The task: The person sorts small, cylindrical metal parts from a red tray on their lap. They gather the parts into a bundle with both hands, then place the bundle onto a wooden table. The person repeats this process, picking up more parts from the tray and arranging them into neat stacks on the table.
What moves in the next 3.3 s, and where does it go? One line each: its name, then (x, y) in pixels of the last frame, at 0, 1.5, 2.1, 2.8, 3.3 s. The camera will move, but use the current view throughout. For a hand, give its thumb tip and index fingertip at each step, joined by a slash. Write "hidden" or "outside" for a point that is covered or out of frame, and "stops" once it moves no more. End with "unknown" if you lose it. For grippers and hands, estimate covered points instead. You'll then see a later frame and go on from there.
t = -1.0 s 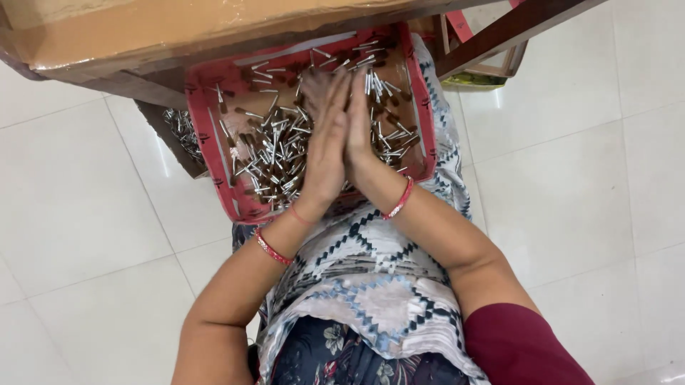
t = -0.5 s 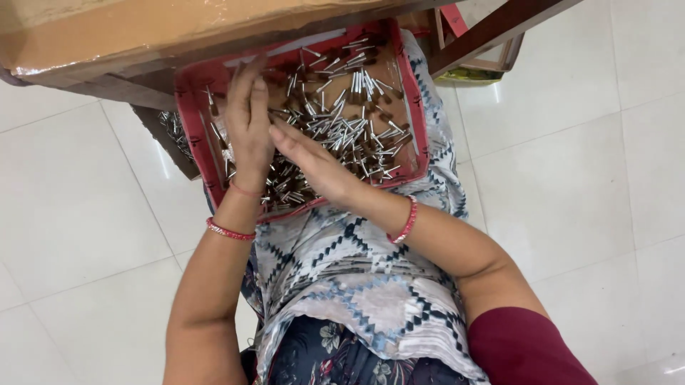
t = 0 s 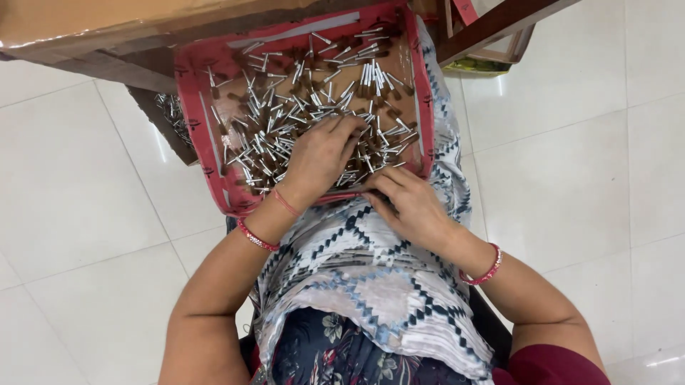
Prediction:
small metal ferrule with brown bristle tip: hidden (359, 180) (402, 144) (373, 127) (367, 121)
left hand: (356, 140)/(360, 124) (352, 185)/(346, 164) (349, 153)/(345, 128) (288, 142)/(288, 124) (303, 155)/(284, 118)
right hand: (366, 198)/(367, 189) (373, 183)/(369, 172) (411, 140)/(408, 147) (364, 163)/(365, 151) (359, 159)/(354, 148)

